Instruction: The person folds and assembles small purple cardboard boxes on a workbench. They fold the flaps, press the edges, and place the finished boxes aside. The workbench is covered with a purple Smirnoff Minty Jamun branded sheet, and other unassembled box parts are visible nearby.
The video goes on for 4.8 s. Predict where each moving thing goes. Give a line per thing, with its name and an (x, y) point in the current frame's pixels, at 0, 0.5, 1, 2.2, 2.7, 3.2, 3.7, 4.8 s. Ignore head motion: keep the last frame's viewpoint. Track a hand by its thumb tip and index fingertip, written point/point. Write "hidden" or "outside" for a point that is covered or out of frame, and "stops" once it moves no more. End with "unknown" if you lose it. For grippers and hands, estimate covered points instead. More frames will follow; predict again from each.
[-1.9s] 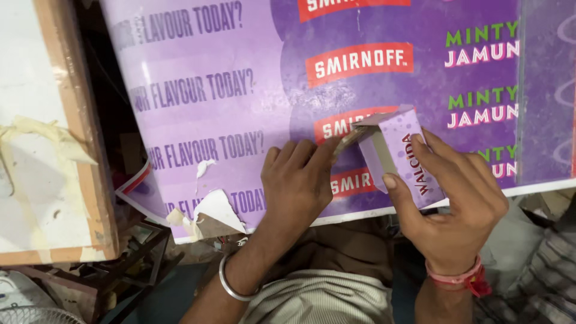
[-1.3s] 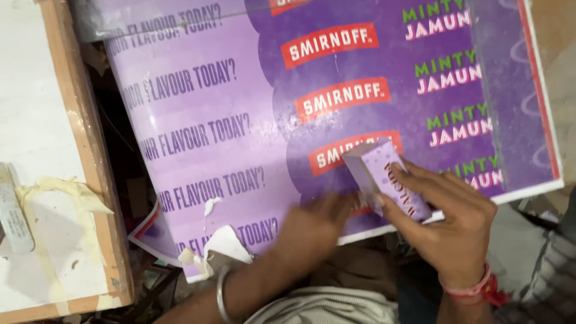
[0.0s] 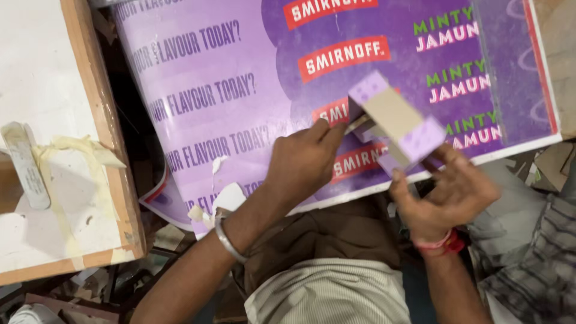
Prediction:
small purple dotted cardboard box: (394, 121) (379, 138) (369, 135) (372, 124) (373, 120) (368, 117) (386, 143) (384, 133)
flat worn creasing stick: (355, 124) (336, 119) (337, 129) (355, 138) (355, 142) (356, 152) (373, 158) hidden
left hand: (326, 150)/(332, 137) (319, 143)/(326, 128) (319, 143)/(327, 124) (336, 171)/(347, 154) (341, 173)/(347, 155) (348, 164)/(352, 151) (353, 173)/(365, 153) (341, 154)/(351, 139)
right hand: (397, 164)/(457, 148) (364, 171)/(400, 153) (361, 168)/(396, 148) (365, 160)/(397, 141) (364, 160)/(397, 142) (369, 137)/(394, 99) (380, 174)/(424, 163) (375, 163)/(425, 157)

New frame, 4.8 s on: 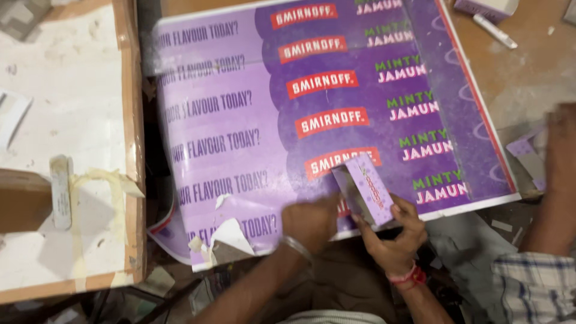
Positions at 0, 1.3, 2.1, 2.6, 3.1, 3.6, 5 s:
small purple dotted cardboard box: (364, 191) (232, 27) outside stops
flat worn creasing stick: hidden (234, 178) (252, 161) (247, 166) (248, 162) (253, 162) (256, 159)
left hand: (329, 209)/(338, 197) (240, 177)/(236, 171) (256, 171)/(246, 163) (254, 175)/(246, 167) (256, 176)/(247, 168) (260, 174)/(250, 165) (257, 171)/(250, 161)
right hand: (358, 217)/(395, 209) (296, 160)/(306, 104) (298, 193)/(297, 182) (299, 199)/(299, 187) (330, 210)/(328, 206) (330, 212)/(329, 204) (336, 182)/(339, 177)

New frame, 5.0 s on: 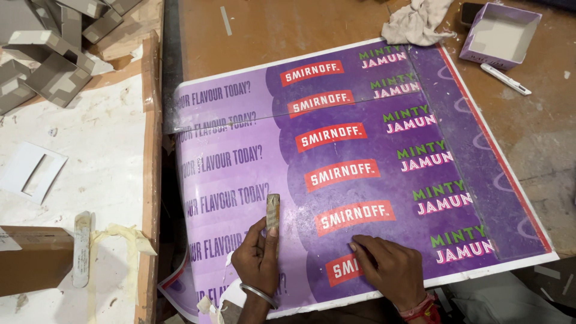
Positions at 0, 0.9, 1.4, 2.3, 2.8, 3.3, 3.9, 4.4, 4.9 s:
right hand: (354, 245)/(358, 240) (351, 246)/(355, 240) (351, 246)/(354, 241) (351, 247)/(354, 241) (352, 248)/(355, 242) (457, 248)/(436, 200) (359, 282)/(339, 266) (391, 256)/(390, 247) (528, 182)/outside

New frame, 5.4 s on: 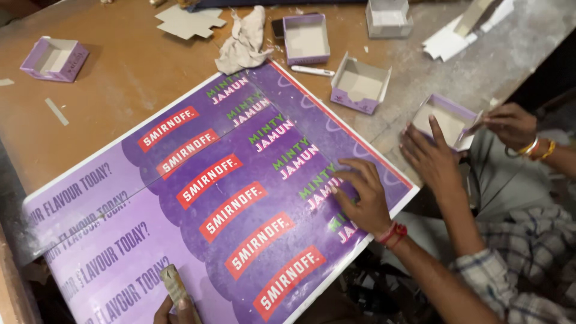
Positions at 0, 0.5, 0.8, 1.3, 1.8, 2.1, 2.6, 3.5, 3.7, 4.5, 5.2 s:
flat worn creasing stick: (175, 285) (181, 276) (179, 284) (178, 276) (192, 282) (188, 279) (186, 281) stops
left hand: (183, 294)/(177, 288) (190, 291)/(183, 284) (186, 296)/(177, 288) (187, 295)/(174, 287) (199, 297)/(188, 292) (195, 294)/(182, 288) (193, 294)/(182, 289) (193, 296)/(182, 291) (193, 296)/(180, 290) (189, 294)/(175, 289) (189, 292)/(176, 286)
right hand: (333, 192)/(335, 177) (328, 191)/(329, 186) (322, 191)/(321, 186) (322, 202)/(319, 196) (325, 199)/(322, 192) (325, 200)/(322, 193) (325, 197)/(324, 193) stops

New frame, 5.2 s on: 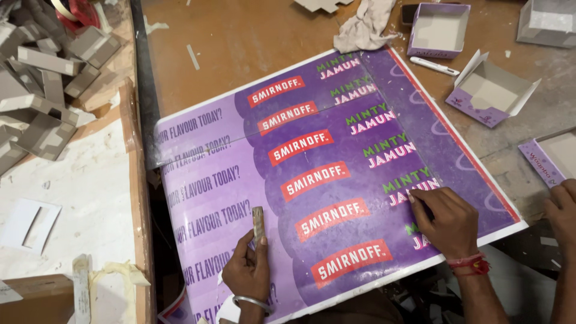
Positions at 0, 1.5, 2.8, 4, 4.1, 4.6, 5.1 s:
flat worn creasing stick: (259, 228) (253, 225) (261, 223) (335, 269) (337, 261) (336, 284) (338, 277)
small purple dotted cardboard box: (553, 158) (553, 158) (349, 230) (335, 239) (336, 240) (339, 248) (346, 246)
left hand: (263, 239)/(253, 230) (258, 244)/(249, 235) (263, 231)/(256, 224) (330, 277)/(333, 268) (327, 268)/(334, 264) (326, 286)/(331, 278) (323, 278)/(332, 268)
right hand: (414, 196)/(415, 191) (412, 188)/(413, 185) (367, 247)/(370, 217) (346, 289)/(324, 238) (347, 289)/(325, 241) (351, 287)/(328, 248) (354, 285)/(331, 248)

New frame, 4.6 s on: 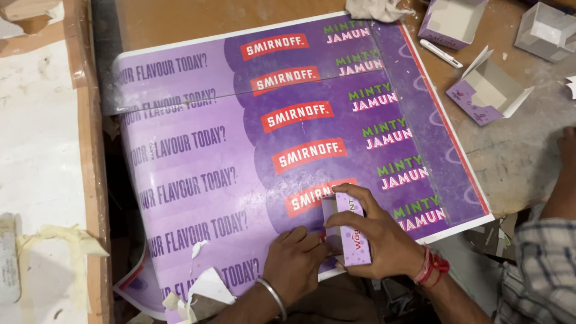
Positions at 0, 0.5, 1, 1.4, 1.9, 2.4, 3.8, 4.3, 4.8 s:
flat worn creasing stick: (331, 261) (333, 254) (328, 248) (324, 243) (303, 227) (301, 222) stops
small purple dotted cardboard box: (347, 229) (350, 227) (345, 227) (362, 249) (333, 250) (343, 251) stops
left hand: (320, 262)/(327, 255) (317, 254)/(328, 245) (321, 229)/(322, 220) (322, 247)/(324, 235) (305, 229)/(299, 221) (301, 225)/(295, 215) stops
right hand: (348, 265)/(331, 227) (351, 264)/(335, 228) (351, 269)/(333, 226) (370, 287)/(373, 228) (362, 259)/(382, 222) (527, 244)/outside (523, 269)/outside (507, 259)/outside (519, 243)/(566, 211)

